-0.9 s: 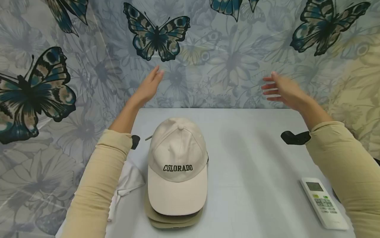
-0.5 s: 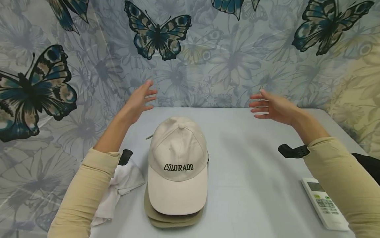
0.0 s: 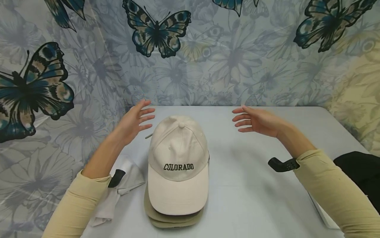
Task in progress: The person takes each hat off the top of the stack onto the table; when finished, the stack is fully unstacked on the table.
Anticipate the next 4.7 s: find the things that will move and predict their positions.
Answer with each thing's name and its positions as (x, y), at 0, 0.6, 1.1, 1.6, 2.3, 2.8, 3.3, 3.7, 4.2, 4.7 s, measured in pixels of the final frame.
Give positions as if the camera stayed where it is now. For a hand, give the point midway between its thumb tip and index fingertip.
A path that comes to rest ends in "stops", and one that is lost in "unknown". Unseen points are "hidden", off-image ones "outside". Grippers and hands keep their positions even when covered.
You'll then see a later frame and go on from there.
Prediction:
cream COLORADO cap: (178, 164) (178, 164) (178, 164) (178, 164) (178, 164) (178, 164) (178, 164) (178, 164) (178, 162) (184, 153)
left hand: (153, 101) (147, 132) (149, 150) (150, 163) (150, 164) (150, 165) (150, 164) (150, 164) (147, 162) (147, 154)
right hand: (242, 111) (222, 124) (211, 124) (204, 128) (205, 125) (203, 130) (199, 132) (199, 134) (200, 130) (207, 117)

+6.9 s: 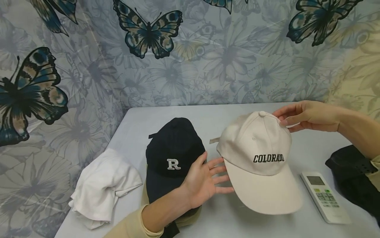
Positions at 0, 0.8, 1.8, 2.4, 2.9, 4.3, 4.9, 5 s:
cream COLORADO cap: (259, 161) (269, 179) (275, 187) (268, 183) stops
left hand: (223, 155) (234, 169) (240, 178) (238, 177) (238, 176) (202, 166) (159, 163) (154, 163)
right hand: (284, 121) (290, 144) (293, 146) (300, 148) (301, 148) (267, 109) (225, 118) (222, 119)

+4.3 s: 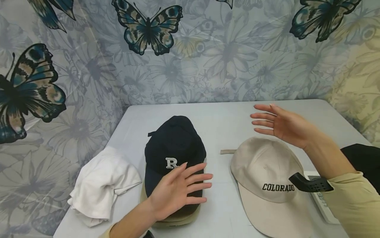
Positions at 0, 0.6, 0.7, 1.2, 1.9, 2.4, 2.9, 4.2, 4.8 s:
navy cap with white R: (174, 161) (174, 161) (174, 161) (174, 161) (174, 161) (174, 161) (174, 161) (179, 156) (187, 145)
left hand: (202, 165) (158, 162) (153, 162) (141, 160) (140, 166) (144, 168) (145, 170) (148, 161) (155, 151)
right hand: (269, 108) (226, 117) (222, 118) (210, 121) (208, 130) (207, 132) (203, 134) (207, 130) (214, 117)

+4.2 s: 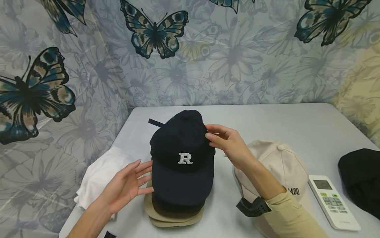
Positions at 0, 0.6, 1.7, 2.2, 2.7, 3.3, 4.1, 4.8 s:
navy cap with white R: (183, 157) (191, 146) (208, 115) (205, 110) (200, 103) (190, 99) (173, 97) (162, 104)
left hand: (152, 161) (160, 152) (182, 116) (178, 112) (171, 107) (166, 107) (151, 104) (142, 109)
right hand: (211, 132) (217, 119) (232, 89) (231, 88) (223, 82) (211, 70) (194, 67) (180, 76)

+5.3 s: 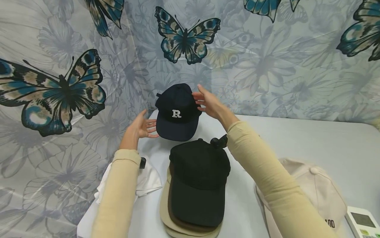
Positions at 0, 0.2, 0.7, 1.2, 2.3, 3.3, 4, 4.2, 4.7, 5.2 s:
navy cap with white R: (178, 113) (175, 115) (173, 118) (174, 118) (172, 125) stops
left hand: (155, 115) (153, 116) (152, 120) (149, 126) (143, 131) (163, 104) (176, 122) (178, 135) (173, 150) (174, 165)
right hand: (200, 89) (199, 92) (198, 95) (197, 100) (216, 98) (222, 109) (228, 129) (230, 136) (230, 148) (227, 151)

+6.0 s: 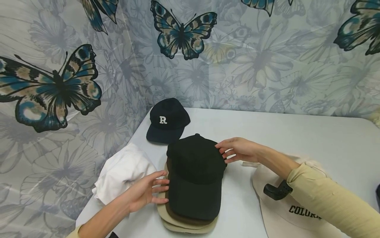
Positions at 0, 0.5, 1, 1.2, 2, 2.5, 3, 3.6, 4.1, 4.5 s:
plain black cap: (196, 178) (196, 177) (195, 175) (195, 174) (194, 170) (199, 166) (209, 161) (221, 149) (227, 136) (230, 128)
left hand: (170, 172) (172, 174) (171, 176) (171, 175) (168, 170) (173, 166) (182, 161) (193, 149) (203, 135) (207, 127)
right hand: (223, 148) (224, 147) (222, 145) (223, 143) (224, 139) (230, 136) (240, 133) (252, 124) (260, 113) (262, 105)

